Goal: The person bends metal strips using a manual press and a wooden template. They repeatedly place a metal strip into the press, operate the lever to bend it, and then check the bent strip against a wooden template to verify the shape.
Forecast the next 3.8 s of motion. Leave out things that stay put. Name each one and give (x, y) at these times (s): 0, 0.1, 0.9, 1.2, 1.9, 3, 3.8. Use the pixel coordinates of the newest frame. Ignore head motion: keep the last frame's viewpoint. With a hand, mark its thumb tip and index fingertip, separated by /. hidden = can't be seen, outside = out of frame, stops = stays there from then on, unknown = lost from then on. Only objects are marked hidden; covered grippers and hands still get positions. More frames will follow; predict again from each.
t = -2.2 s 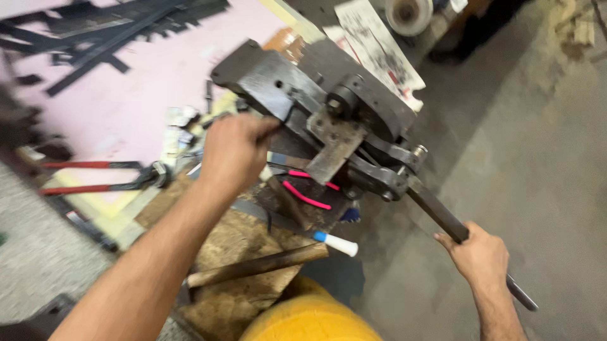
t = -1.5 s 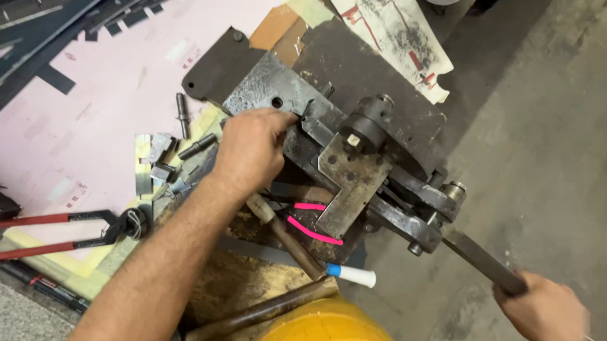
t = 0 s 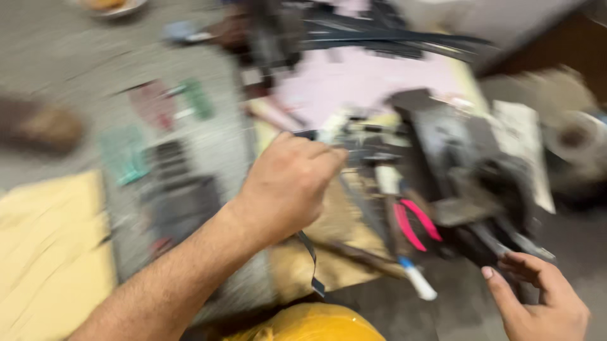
bent dark steel strip: (305, 242) (208, 267) (52, 294) (61, 277) (66, 274) (58, 276) (58, 274)
left hand: (317, 177)/(340, 156) (199, 201)/(198, 179) (22, 297)/(19, 283) (20, 293)/(20, 281) (22, 288)/(22, 277) (46, 270)/(50, 269) (41, 269)/(42, 265)
right hand: (485, 276)/(506, 263) (422, 273)/(431, 257) (67, 295)/(53, 284) (82, 268)/(59, 269) (85, 268)/(63, 264) (82, 268)/(61, 268) (88, 265)/(66, 265)

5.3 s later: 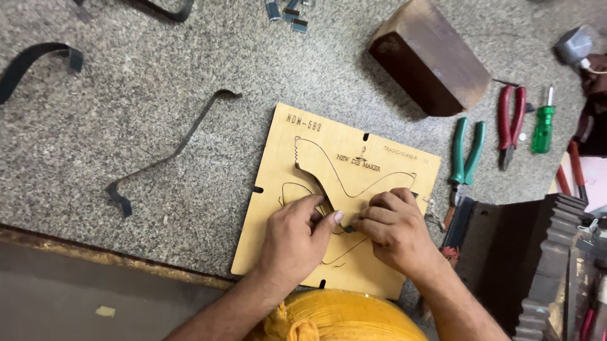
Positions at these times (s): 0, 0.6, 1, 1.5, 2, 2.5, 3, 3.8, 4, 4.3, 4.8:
bent dark steel strip: (342, 227) (417, 242) outside outside (567, 311) (559, 285) (571, 289) (575, 291) (574, 292) (575, 291) (569, 291)
wooden-handled cross-peen hammer: outside outside outside outside (511, 293) outside outside outside outside outside outside
left hand: (337, 215)/(322, 197) (438, 251)/(428, 236) outside/(550, 336) outside outside/(552, 336) (537, 324)/(533, 316) (539, 323)/(539, 320) (542, 325)/(535, 322) (544, 325)/(540, 322) (545, 324)/(541, 321) (541, 324)/(535, 323)
right hand: (371, 234)/(355, 224) (398, 319)/(397, 309) outside outside (508, 315)/(534, 307) outside outside outside outside outside outside

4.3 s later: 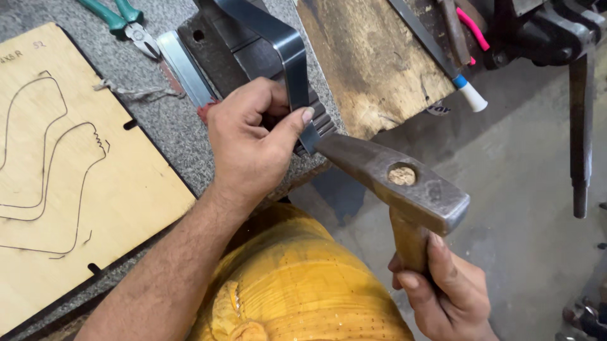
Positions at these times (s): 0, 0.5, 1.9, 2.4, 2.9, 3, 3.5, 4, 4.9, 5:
bent dark steel strip: (289, 44) (289, 49) (82, 238) outside outside outside outside outside outside outside
wooden-handled cross-peen hammer: (408, 223) (384, 208) (349, 176) stops
left hand: (304, 109)/(291, 111) (304, 112)/(290, 117) (38, 289)/(32, 274) outside outside outside outside outside outside outside
right hand: (405, 268)/(429, 225) (399, 266)/(419, 222) (367, 129)/(373, 109) (38, 246)/outside (44, 223)/(3, 234) (43, 223)/outside (58, 220)/(15, 229) (58, 223)/(13, 231) (72, 226)/(29, 224) (68, 222)/(26, 220)

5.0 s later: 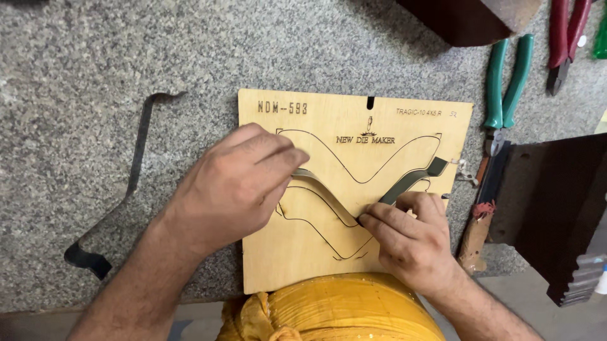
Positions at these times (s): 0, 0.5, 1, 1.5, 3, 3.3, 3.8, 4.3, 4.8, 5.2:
bent dark steel strip: (358, 220) (491, 284) (597, 280) outside outside (560, 267) (368, 278) (354, 231) (349, 237) (356, 246)
wooden-handled cross-peen hammer: (590, 315) (590, 315) outside (514, 281) (598, 311) (552, 252) (534, 334) stops
left hand: (291, 168)/(302, 155) (385, 266)/(382, 251) (505, 278)/(508, 263) (544, 232)/(543, 224) (557, 239)/(555, 233) (465, 255)/(467, 246) (297, 180)/(281, 165) unknown
right hand: (388, 231)/(364, 212) (498, 296)/(497, 286) outside (515, 295)/(521, 266) (580, 331)/outside (555, 256)/(576, 238) (392, 282)/(390, 265) (379, 239)/(376, 228) (365, 245)/(369, 233) (371, 251)/(372, 238)

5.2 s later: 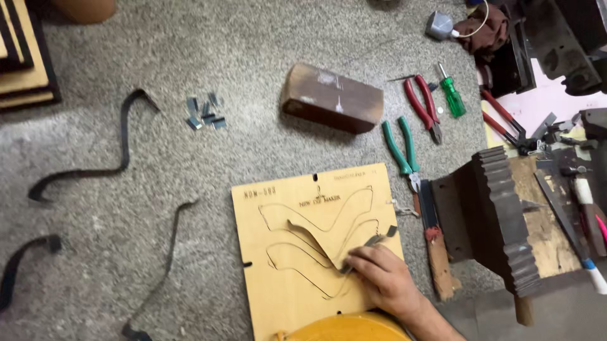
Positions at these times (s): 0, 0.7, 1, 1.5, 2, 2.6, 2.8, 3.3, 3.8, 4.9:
bent dark steel strip: (341, 270) (329, 269) (332, 269) (333, 272) (331, 272) (329, 270) (330, 271) (416, 312) (482, 319) (552, 202)
right hand: (355, 272)/(349, 259) (346, 266)/(335, 259) (350, 262)/(334, 260) (356, 264)/(337, 262) (349, 262)/(336, 262) (350, 261)/(335, 261) (351, 261)/(337, 261) (438, 299)/(428, 304) (495, 319)/(498, 317) outside

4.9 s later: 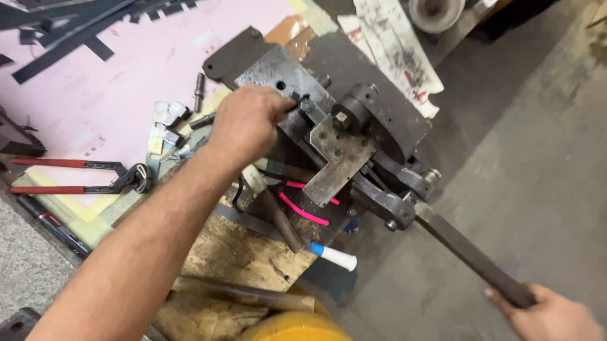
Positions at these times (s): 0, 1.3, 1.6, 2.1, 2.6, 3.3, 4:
bent dark steel strip: (239, 185) (313, 107) (204, 170) outside outside outside outside
long steel press lever: (493, 275) (496, 288) (490, 270) hidden hidden hidden hidden
left hand: (271, 116)/(287, 105) (285, 119)/(300, 110) (288, 108)/(297, 105) outside outside outside outside
right hand: (489, 289)/(514, 295) (490, 294)/(506, 294) (479, 287)/(496, 289) (324, 301)/(330, 285) outside outside outside

